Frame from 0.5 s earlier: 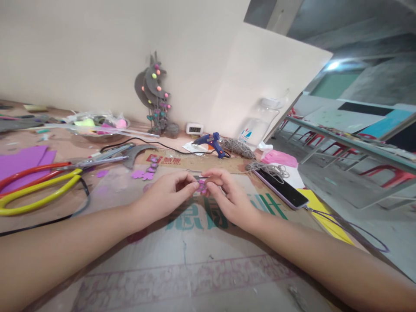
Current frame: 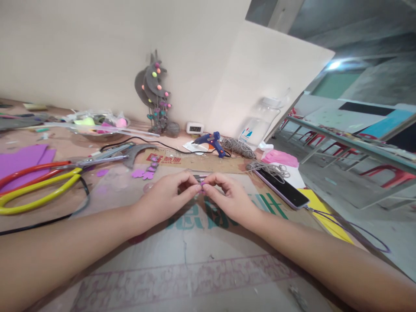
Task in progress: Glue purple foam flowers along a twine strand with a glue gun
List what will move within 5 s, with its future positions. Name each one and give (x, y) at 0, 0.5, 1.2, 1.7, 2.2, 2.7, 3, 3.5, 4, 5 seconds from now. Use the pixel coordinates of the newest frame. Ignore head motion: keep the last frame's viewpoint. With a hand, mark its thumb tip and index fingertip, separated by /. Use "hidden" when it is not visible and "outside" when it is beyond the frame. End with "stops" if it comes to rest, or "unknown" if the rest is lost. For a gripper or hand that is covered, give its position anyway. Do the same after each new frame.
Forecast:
purple foam flower: (202, 185) (201, 183) (201, 184) (202, 184) (201, 184) (199, 179) (198, 176) (191, 168) (187, 163) (194, 172)
grey twine strand: (197, 195) (196, 194) (196, 194) (196, 194) (195, 195) (195, 193) (196, 190) (194, 183) (207, 177) (216, 201)
left hand: (200, 187)/(197, 194) (196, 184)/(197, 191) (198, 182)/(195, 190) (200, 183)/(198, 189) (197, 182)/(194, 191) (193, 176)/(192, 185) (194, 175)/(192, 186) (189, 167)/(189, 174) (185, 164)/(181, 174) (194, 170)/(191, 179)
right hand: (204, 186)/(204, 190) (208, 181)/(204, 186) (207, 180)/(206, 189) (206, 181)/(207, 189) (206, 181)/(205, 189) (200, 191)/(201, 196) (210, 179)/(205, 187) (198, 194)/(201, 202) (224, 165)/(226, 172) (239, 210)/(223, 195)

